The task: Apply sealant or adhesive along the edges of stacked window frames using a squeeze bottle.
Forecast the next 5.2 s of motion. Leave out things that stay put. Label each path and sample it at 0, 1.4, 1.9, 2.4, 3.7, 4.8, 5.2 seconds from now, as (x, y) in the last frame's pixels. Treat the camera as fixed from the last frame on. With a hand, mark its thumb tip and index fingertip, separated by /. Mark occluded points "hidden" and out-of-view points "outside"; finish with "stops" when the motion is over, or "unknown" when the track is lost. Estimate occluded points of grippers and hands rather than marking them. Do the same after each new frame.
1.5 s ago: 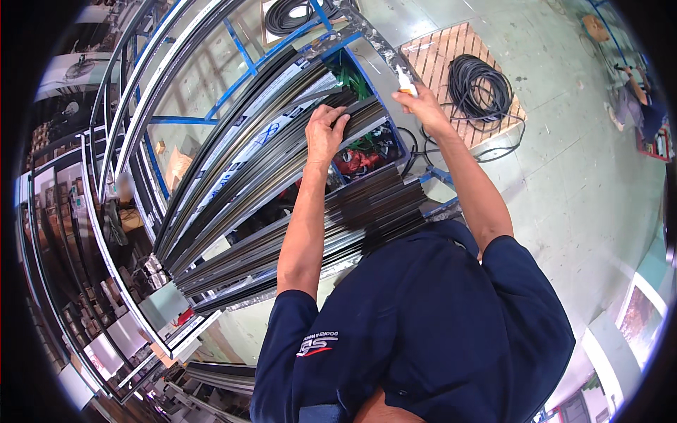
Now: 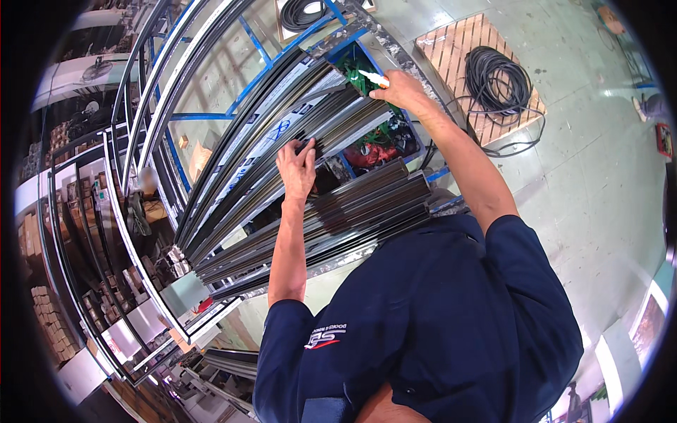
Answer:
white glue squeeze bottle: (376, 79) (377, 79) (402, 84) (400, 92) (394, 92) (376, 95) (376, 96)
black rubber seal strip: (354, 110) (356, 107) (370, 103) (370, 103) (370, 103) hidden hidden
left hand: (312, 152)/(311, 141) (374, 133)/(362, 108) (380, 140)/(365, 104) (384, 144)/(369, 104) unknown
right hand: (370, 96)/(385, 80) (370, 97)/(383, 87) (390, 96)/(388, 89) (389, 103)/(387, 90) (389, 105)/(382, 84) (380, 109)/(375, 89) (379, 110)/(375, 90)

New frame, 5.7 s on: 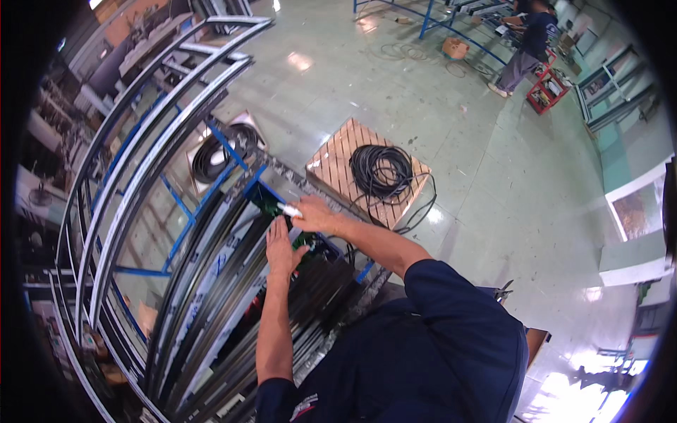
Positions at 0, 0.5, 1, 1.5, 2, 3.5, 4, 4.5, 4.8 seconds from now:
white glue squeeze bottle: (290, 210) (300, 203) (299, 205) (304, 203) (305, 204) (305, 204) (303, 204) (304, 207) (282, 194)
black rubber seal strip: (249, 217) (249, 217) (249, 217) (249, 217) (249, 217) (249, 217) (249, 217) (252, 215) (239, 198)
right hand: (295, 220)/(291, 207) (298, 213)/(293, 199) (298, 214)/(293, 201) (303, 212)/(297, 196) (303, 213)/(296, 197) (304, 213)/(297, 200) (303, 213)/(297, 197) (302, 216)/(294, 202) (278, 205)/(283, 190)

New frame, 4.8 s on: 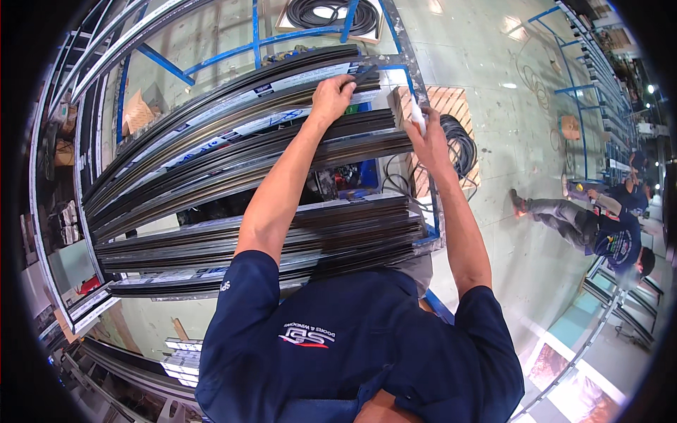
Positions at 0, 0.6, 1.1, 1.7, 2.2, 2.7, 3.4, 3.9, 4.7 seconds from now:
white glue squeeze bottle: (418, 116) (389, 98) (379, 97) (387, 98) stops
right hand: (408, 124)/(418, 113) (386, 103)/(396, 103) (378, 103)/(386, 102) (383, 104)/(391, 104) stops

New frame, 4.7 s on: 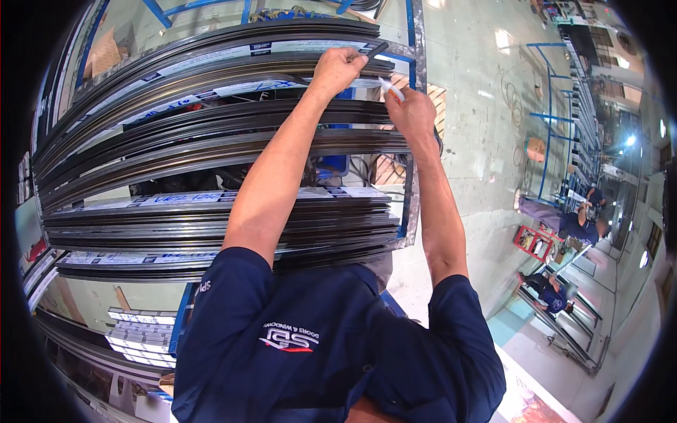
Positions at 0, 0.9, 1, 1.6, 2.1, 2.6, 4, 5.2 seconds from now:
white glue squeeze bottle: (392, 90) (396, 90) (398, 90) (402, 89) (397, 87) (394, 88) (405, 72) (392, 76)
right hand: (387, 96)/(396, 99) (391, 96)/(400, 100) (392, 96)/(402, 100) (397, 94)/(406, 99) (392, 94)/(403, 99) (392, 93)/(402, 98) (399, 78)/(408, 78) (388, 84)/(396, 79)

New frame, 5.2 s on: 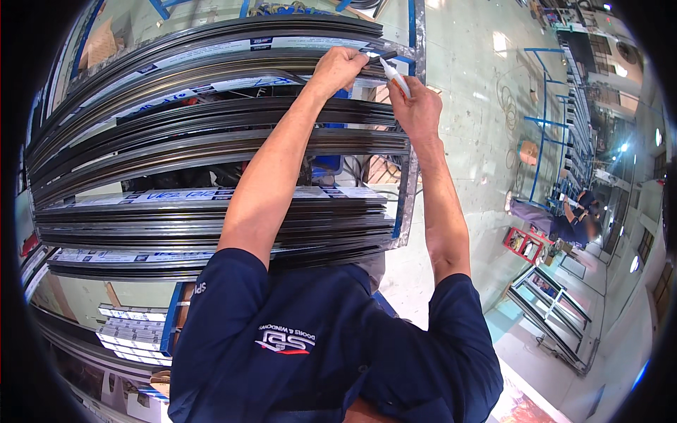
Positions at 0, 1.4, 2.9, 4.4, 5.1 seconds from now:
black rubber seal strip: (378, 58) (367, 55) (360, 65) stops
left hand: (367, 57)/(363, 70) (365, 57)/(364, 70) (361, 81)/(361, 73) (250, 100)/(258, 83) (290, 103)/(285, 65)
right hand: (390, 85)/(398, 80) (392, 83)/(400, 80) (384, 73)/(386, 78) (378, 71)/(387, 72) (382, 70)/(391, 74)

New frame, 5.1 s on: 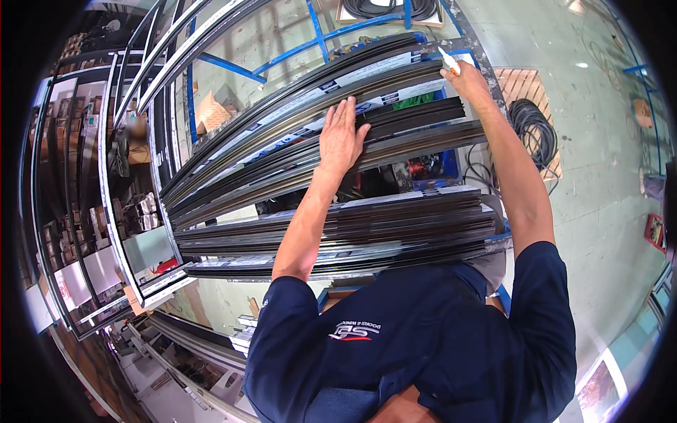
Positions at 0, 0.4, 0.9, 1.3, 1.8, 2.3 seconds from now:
white glue squeeze bottle: (451, 62) (450, 62) (448, 64) (471, 64) (455, 73) (454, 70)
left hand: (369, 125)/(352, 98) (327, 138)/(315, 115) (388, 120)/(376, 96) (437, 105)/(432, 80) (436, 103)/(429, 82) (436, 99)/(430, 78)
right hand: (441, 71)/(454, 70) (439, 72)/(453, 71) (437, 73)/(450, 73) (454, 70)/(455, 70) (448, 84)/(446, 75) (443, 83)/(446, 74)

